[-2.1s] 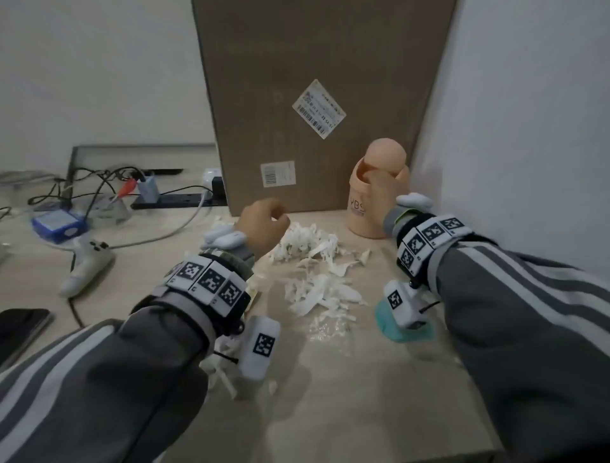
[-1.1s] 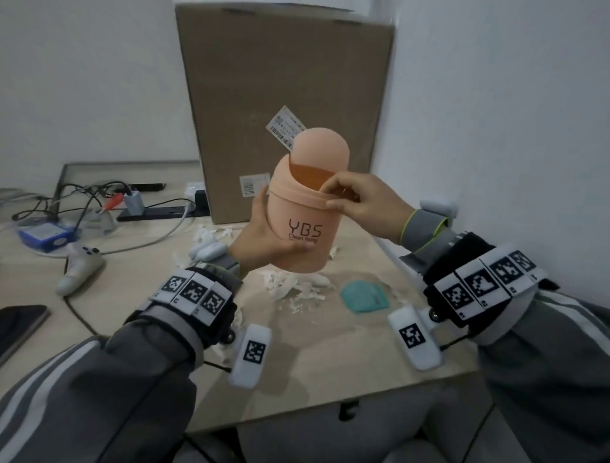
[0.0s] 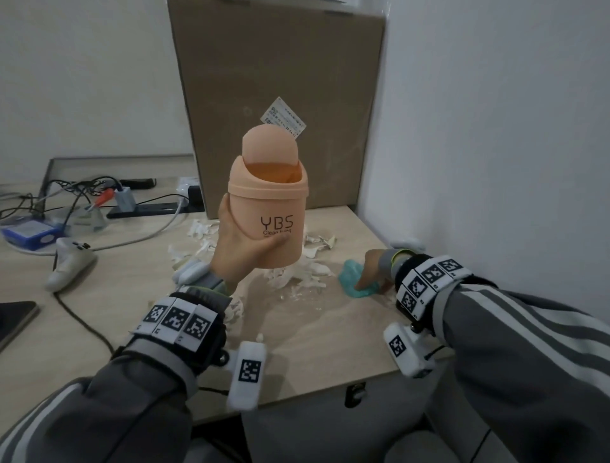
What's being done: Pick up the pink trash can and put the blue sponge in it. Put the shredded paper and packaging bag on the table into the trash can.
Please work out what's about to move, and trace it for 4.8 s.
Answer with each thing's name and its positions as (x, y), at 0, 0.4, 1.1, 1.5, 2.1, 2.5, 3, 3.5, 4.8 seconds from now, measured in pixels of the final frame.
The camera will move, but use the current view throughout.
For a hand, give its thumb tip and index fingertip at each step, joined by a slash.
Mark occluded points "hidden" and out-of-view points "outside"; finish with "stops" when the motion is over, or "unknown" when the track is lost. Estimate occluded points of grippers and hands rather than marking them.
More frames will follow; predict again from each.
pink swing-lid trash can: (269, 200) (256, 190) (256, 204) (254, 209) (202, 192) (164, 203) (135, 196) (114, 178) (141, 181)
blue sponge: (356, 279) (327, 234) (254, 175) hidden hidden hidden hidden hidden hidden
pile of shredded white paper: (297, 269) (297, 269) (297, 269) (297, 269) (297, 269) (265, 253) (255, 249) (266, 262) (285, 279)
yellow printed snack bag: (220, 274) (220, 274) (220, 274) (220, 274) (220, 274) (220, 274) (204, 271) (211, 263) (261, 267)
torn yellow wrapper strip: hidden hidden hidden hidden (174, 305) (174, 305) (223, 287) (265, 271) (272, 263)
left hand: (292, 236)/(236, 189) (273, 223)/(224, 182) (267, 237)/(223, 192) (264, 239)/(222, 194) (218, 226)/(177, 188) (183, 233)/(138, 194) (157, 227)/(108, 187) (144, 205)/(77, 175) (165, 202)/(113, 183)
right hand: (354, 288)/(368, 275) (332, 242)/(335, 238) (263, 179)/(261, 175) (260, 177)/(263, 165) (256, 228)/(253, 231) (224, 346)/(194, 315) (224, 310)/(206, 279) (225, 269)/(227, 263) (216, 267)/(210, 259)

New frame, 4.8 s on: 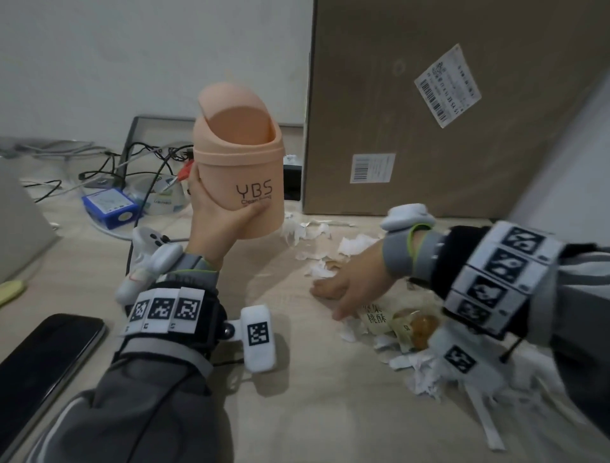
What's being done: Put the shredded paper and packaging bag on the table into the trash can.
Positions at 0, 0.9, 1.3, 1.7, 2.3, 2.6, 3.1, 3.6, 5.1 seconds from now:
pink swing-lid trash can: (239, 164) (223, 164) (216, 163) (227, 165) (281, 172) (295, 164) (311, 175) (325, 201) (314, 212)
pile of shredded white paper: (400, 320) (406, 310) (364, 327) (409, 322) (415, 320) (432, 328) (429, 324) (466, 358) (467, 389)
yellow printed snack bag: (393, 323) (389, 322) (389, 322) (389, 322) (391, 320) (397, 345) stops
torn yellow wrapper strip: (421, 329) (421, 329) (421, 329) (421, 329) (429, 324) (446, 346) stops
left hand: (270, 202)/(202, 161) (252, 205)/(186, 165) (244, 205)/(180, 167) (257, 205)/(191, 164) (300, 215)/(245, 162) (321, 214)/(260, 156) (341, 233)/(273, 167) (361, 275)/(279, 186) (348, 279)/(271, 209)
right hand: (329, 312)/(314, 287) (309, 244)/(305, 238) (274, 235)/(283, 217) (332, 271)/(330, 255) (372, 252)/(374, 246) (427, 246)/(411, 246) (466, 283)/(464, 298) (564, 378)/(584, 421) (443, 305)/(438, 311)

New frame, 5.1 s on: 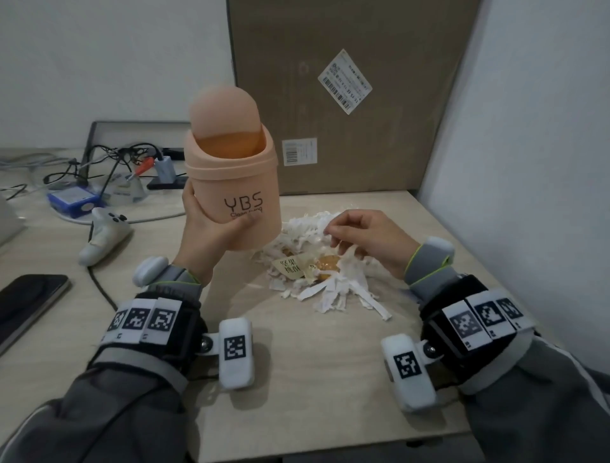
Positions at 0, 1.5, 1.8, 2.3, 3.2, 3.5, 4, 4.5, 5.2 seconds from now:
pink swing-lid trash can: (233, 172) (263, 187) (262, 190) (264, 192) (278, 196) (285, 198) (304, 204) (307, 207) (301, 202)
pile of shredded white paper: (324, 263) (344, 267) stops
clear plastic wrapper: hidden hidden (353, 239) (357, 190) (367, 184) (372, 171) (350, 182) hidden hidden
left hand: (260, 218)/(203, 176) (278, 233)/(228, 179) (277, 234)/(227, 179) (276, 236)/(227, 181) (284, 246)/(240, 178) (288, 249)/(245, 176) (300, 258)/(267, 176) (303, 262)/(270, 179) (301, 255)/(265, 174)
right hand: (330, 229)/(327, 234) (329, 263)/(338, 239) (346, 225)/(347, 228) (371, 202)/(362, 197) (365, 198)/(366, 192) (368, 185)/(371, 180) (343, 196)/(343, 184) (342, 194)/(319, 216) (377, 176)/(330, 204)

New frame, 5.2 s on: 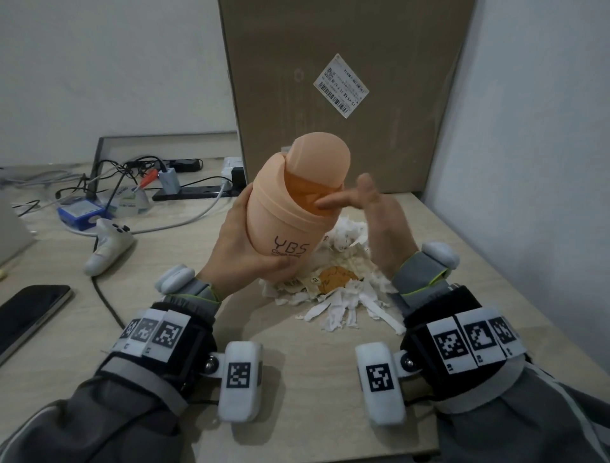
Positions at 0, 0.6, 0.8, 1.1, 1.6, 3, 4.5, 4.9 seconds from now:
pink swing-lid trash can: (295, 205) (267, 193) (266, 195) (259, 195) (251, 193) stops
pile of shredded white paper: (343, 277) (343, 277) (349, 265) (350, 265) (346, 266) (339, 267) (345, 258) (345, 258)
left hand: (296, 259)/(258, 179) (287, 246)/(231, 180) (288, 245)/(231, 182) (274, 240)/(223, 184) (277, 240)/(215, 187) stops
right hand: (369, 175)/(322, 206) (412, 234)/(421, 280) (389, 258)/(392, 295) (381, 247)/(376, 268) (410, 246)/(405, 256) (406, 241)/(382, 239) (395, 211)/(401, 204) (390, 222)/(373, 220)

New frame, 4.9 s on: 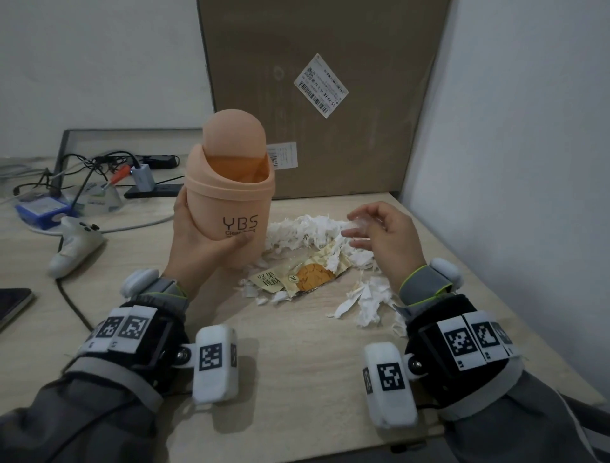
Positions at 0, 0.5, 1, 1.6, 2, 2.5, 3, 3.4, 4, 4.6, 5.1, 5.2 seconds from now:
pink swing-lid trash can: (231, 190) (233, 190) (257, 189) (235, 189) (234, 189) (232, 189) (231, 191) (231, 191) (234, 192) (256, 195) (274, 199) (275, 200)
crumpled clear plastic film: (286, 258) (286, 258) (286, 258) (286, 258) (287, 257) (314, 193) (349, 225) (355, 215) (363, 207) (363, 193) (313, 193) (309, 196)
left hand: (257, 236)/(194, 184) (252, 236)/(194, 182) (266, 245)/(216, 171) (254, 235)/(196, 177) (254, 235)/(195, 178) (252, 235)/(191, 181) (252, 236)/(191, 179) (252, 237)/(193, 179) (253, 238)/(193, 179) (264, 247)/(218, 173) (274, 256)/(231, 175) (275, 258)/(233, 176)
right hand: (369, 220)/(352, 218) (349, 228)/(346, 234) (355, 211)/(363, 203) (298, 244)/(297, 234) (293, 262)/(285, 259) (321, 202)/(321, 202) (360, 205)/(351, 210) (348, 207)/(355, 203) (350, 201)/(348, 195) (356, 184)/(337, 182) (310, 193)/(323, 191) (307, 195)/(316, 194)

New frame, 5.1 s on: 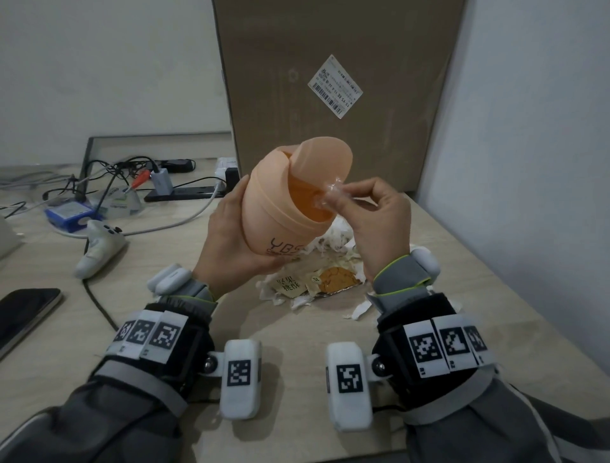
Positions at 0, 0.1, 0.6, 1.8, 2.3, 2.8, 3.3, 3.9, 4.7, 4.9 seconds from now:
pink swing-lid trash can: (291, 200) (292, 201) (297, 207) (295, 204) (283, 197) (261, 192) stops
torn yellow wrapper strip: (339, 278) (339, 278) (339, 278) (339, 278) (339, 278) (332, 277) (313, 249) (345, 217) (329, 225) (333, 225)
left hand: (291, 257)/(248, 178) (292, 259)/(250, 178) (295, 263)/(258, 180) (294, 260)/(252, 180) (288, 251)/(242, 177) (276, 240)/(221, 177) stops
right hand: (326, 193)/(339, 191) (323, 196)/(333, 194) (309, 209)/(304, 234) (329, 190)/(290, 218) (364, 181)/(318, 197) (328, 282)/(319, 253) (318, 239)/(321, 239) (354, 202)/(358, 202) (327, 244)/(325, 215) (324, 230)/(325, 218)

